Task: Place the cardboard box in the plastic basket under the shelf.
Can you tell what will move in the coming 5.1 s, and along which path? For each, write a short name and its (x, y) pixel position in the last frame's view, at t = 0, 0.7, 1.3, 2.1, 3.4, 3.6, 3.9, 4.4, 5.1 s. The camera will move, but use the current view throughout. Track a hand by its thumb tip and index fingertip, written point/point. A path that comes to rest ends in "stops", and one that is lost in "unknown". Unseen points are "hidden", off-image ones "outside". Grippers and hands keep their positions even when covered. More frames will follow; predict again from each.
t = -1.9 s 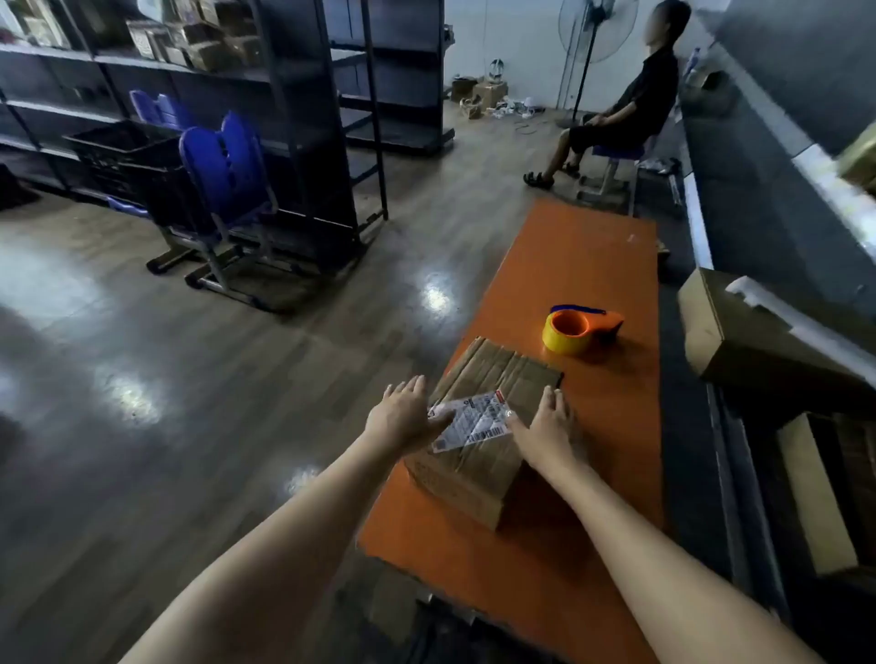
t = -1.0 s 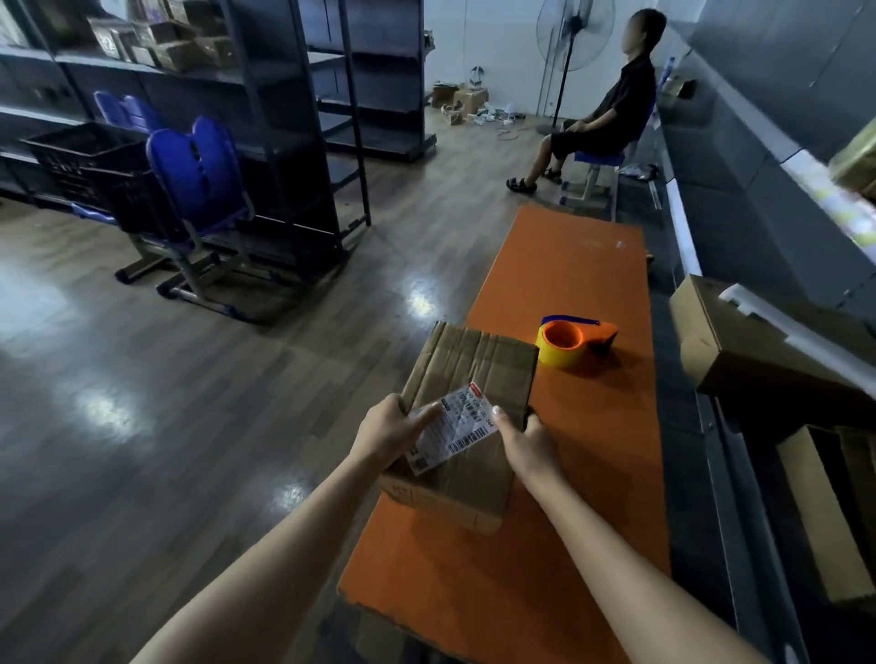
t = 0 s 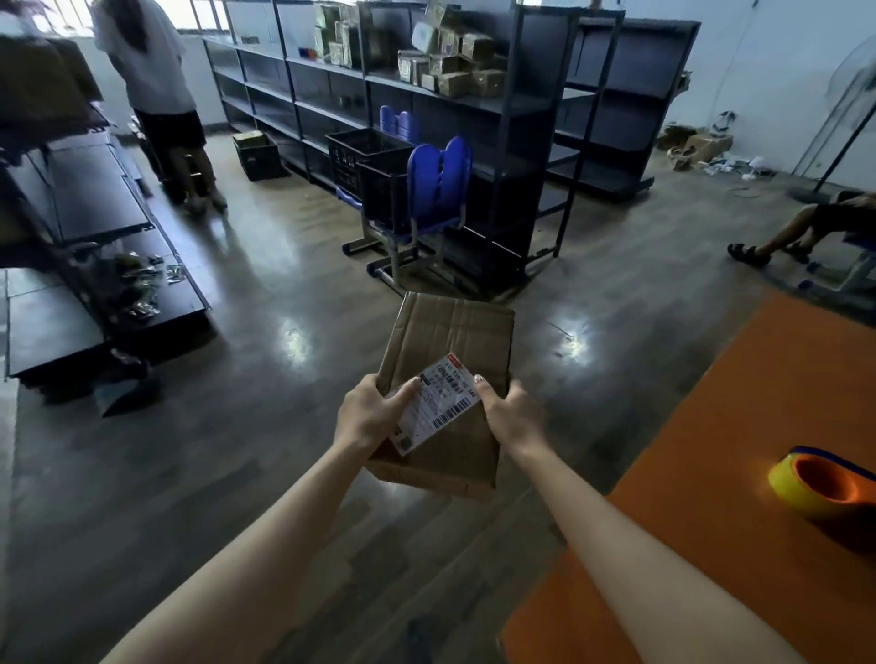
cardboard box with a diagonal shipping label: (443, 389) (353, 301) (362, 219) (343, 165) (379, 122) (379, 118) (381, 116) (389, 101) (386, 86)
left hand: (416, 375)/(395, 385) (333, 291)/(321, 304) (346, 211)/(337, 226) (332, 159)/(327, 169) (373, 118)/(367, 124) (375, 114)/(367, 120) (377, 113)/(370, 117) (380, 100)/(382, 100) (375, 93)/(384, 105)
right hand: (477, 372)/(497, 381) (378, 289)/(407, 302) (380, 209)/(397, 218) (357, 159)/(368, 170) (389, 121)/(397, 130) (390, 118)/(397, 127) (391, 118)/(400, 126) (399, 103)/(410, 109) (394, 87)/(400, 94)

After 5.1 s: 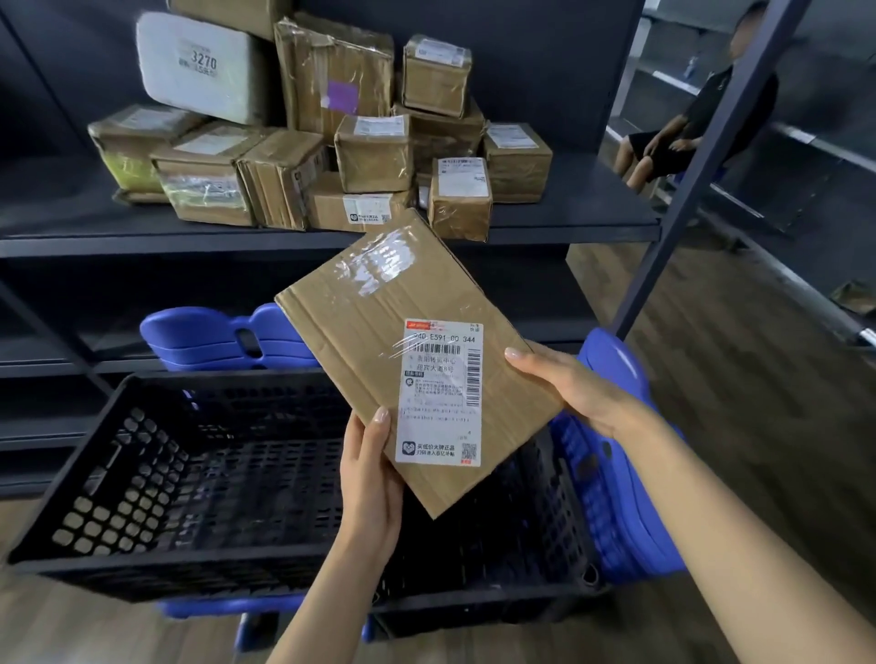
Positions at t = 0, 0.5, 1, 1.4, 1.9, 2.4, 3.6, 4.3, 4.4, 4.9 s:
cardboard box with a diagonal shipping label: (422, 359) (429, 352) (457, 429) (454, 488) (454, 464) (458, 437) (433, 449) stops
left hand: (384, 412)/(397, 404) (394, 396)/(397, 394) (416, 423)/(412, 440) (417, 477)/(420, 497) (414, 454)/(412, 471) (403, 441)/(398, 425) (417, 466)/(400, 459) (433, 489)/(411, 450) (435, 497)/(417, 440) (420, 485)/(414, 453)
right hand: (505, 357)/(484, 349) (512, 344)/(493, 343) (509, 425)/(508, 419) (504, 477)/(514, 467) (497, 473)/(497, 462) (480, 438)/(481, 423) (455, 455)/(457, 444) (441, 481)/(452, 440) (445, 496)/(443, 454) (442, 486)/(438, 445)

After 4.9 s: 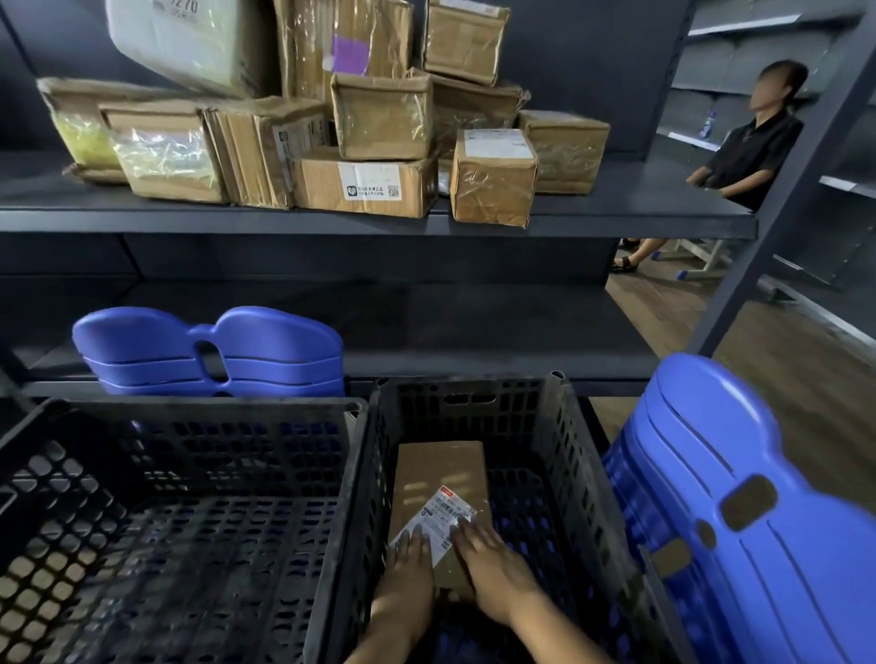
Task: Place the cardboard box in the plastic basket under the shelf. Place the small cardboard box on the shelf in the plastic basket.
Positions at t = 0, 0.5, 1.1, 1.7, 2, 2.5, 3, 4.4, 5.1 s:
small cardboard box with a white label: (383, 116) (383, 116) (383, 116) (383, 116) (383, 116) (385, 98) (356, 48) (572, 7) (559, 405)
left hand: (424, 573)/(418, 525) (430, 432)/(416, 377) (396, 188)/(369, 134) (336, 77)/(323, 46) (356, 69)/(340, 61) (359, 76)/(362, 100) (321, 57)/(318, 51) (460, 115)/(391, 120) (514, 436)/(488, 424)
right hand: (455, 578)/(452, 514) (462, 434)/(462, 384) (456, 190)/(466, 142) (399, 75)/(426, 57) (402, 69)/(425, 60) (399, 75)/(416, 105) (382, 54)/(411, 43) (617, 200)/(616, 152) (580, 433)/(582, 407)

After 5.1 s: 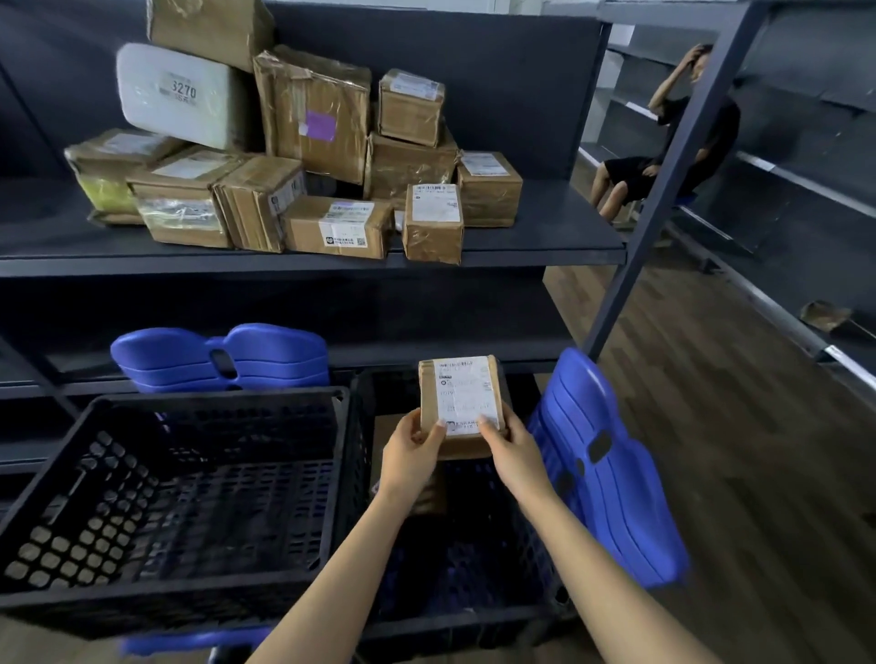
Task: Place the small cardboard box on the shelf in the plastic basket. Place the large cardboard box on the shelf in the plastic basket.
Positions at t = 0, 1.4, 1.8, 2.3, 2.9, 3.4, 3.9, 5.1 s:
small cardboard box with a white label: (461, 403) (467, 460) (474, 443) (467, 436) stops
left hand: (441, 418)/(428, 410) (441, 478)/(451, 447) (454, 463)/(461, 439) (443, 456)/(457, 428) (458, 467)/(462, 442) (467, 474)/(462, 444) (439, 426)/(435, 394) (228, 179)/(217, 138)
right hand: (478, 414)/(486, 397) (499, 471)/(479, 442) (501, 456)/(483, 430) (485, 447)/(480, 427) (481, 456)/(476, 438) (481, 457)/(476, 436) (477, 431)/(470, 402) (313, 192)/(314, 165)

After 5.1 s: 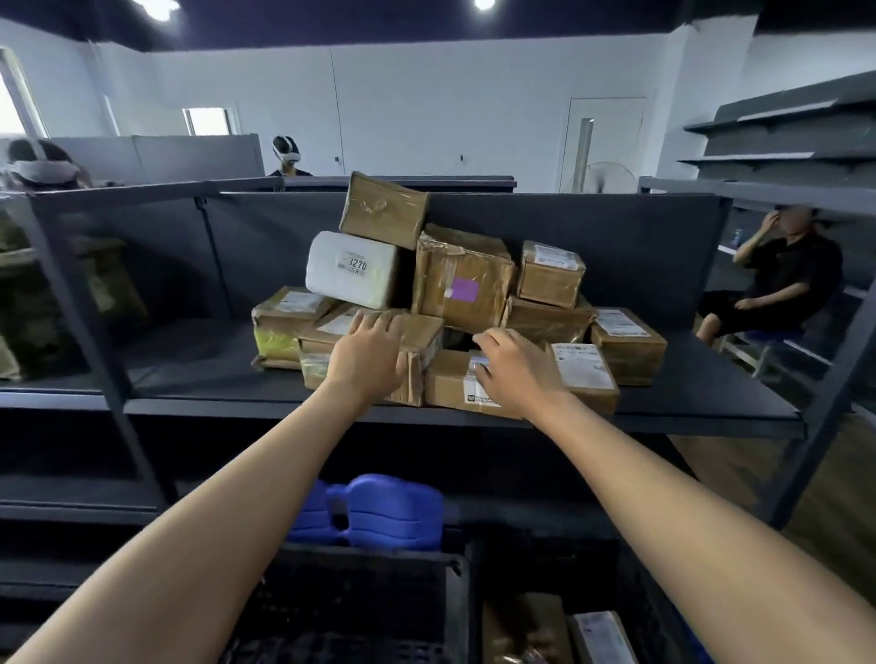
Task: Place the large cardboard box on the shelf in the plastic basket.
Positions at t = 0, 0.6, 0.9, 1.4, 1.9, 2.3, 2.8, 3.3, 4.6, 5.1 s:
large worn cardboard box with a barcode label: (383, 211) (383, 211) (383, 211) (379, 212) (381, 210) (373, 196) (366, 235) (375, 378) (335, 437) (351, 406)
left hand: (402, 348)/(395, 311) (340, 254)/(339, 228) (351, 211)/(348, 176) (378, 200)/(364, 161) (366, 199)/(361, 177) (353, 190)/(349, 155) (341, 263)/(323, 217) (341, 395)/(355, 391) (251, 370)/(288, 368) (274, 409)/(303, 412)
right hand: (476, 361)/(475, 334) (408, 246)/(418, 222) (401, 224)/(420, 180) (394, 224)/(414, 187) (396, 220)/(411, 191) (389, 209)/(405, 168) (393, 293)/(410, 243) (411, 448)/(417, 404) (396, 429)/(395, 404) (404, 352)/(427, 341)

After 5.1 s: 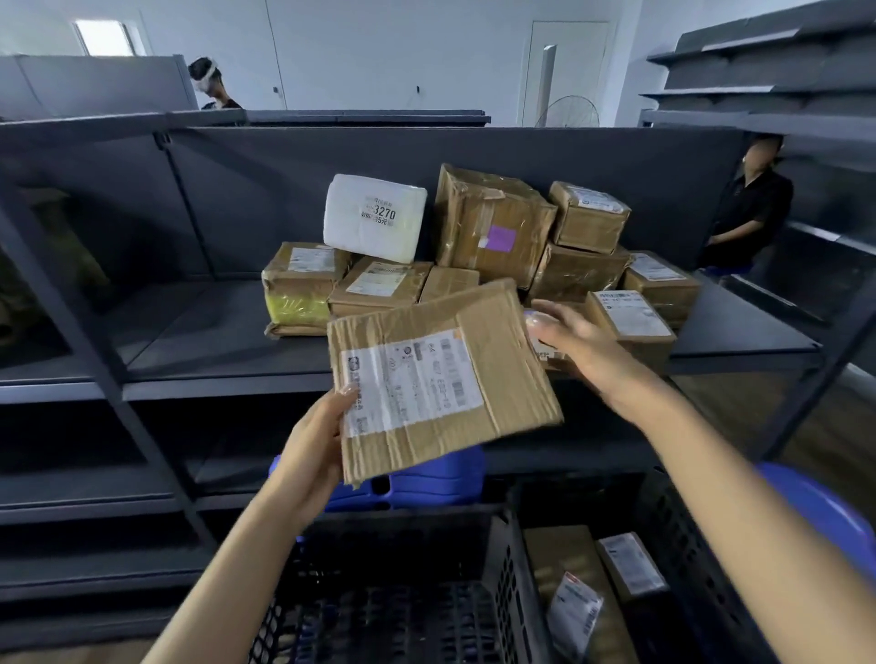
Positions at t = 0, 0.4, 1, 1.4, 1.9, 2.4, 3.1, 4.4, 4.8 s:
large worn cardboard box with a barcode label: (441, 379) (438, 388) (443, 389) (449, 384) (432, 412) (385, 516) (415, 598) hidden (448, 613)
left hand: (353, 390)/(377, 389) (391, 434)/(394, 424) (385, 433)/(400, 403) (397, 429)/(395, 395) (374, 429)/(383, 410) (341, 475)/(351, 472) (381, 551)/(403, 541) unknown
right hand: (521, 317)/(519, 301) (477, 397)/(496, 370) (503, 370)/(489, 336) (509, 383)/(492, 358) (479, 412)/(470, 389) (415, 535)/(410, 523) (416, 627)/(419, 623) unknown

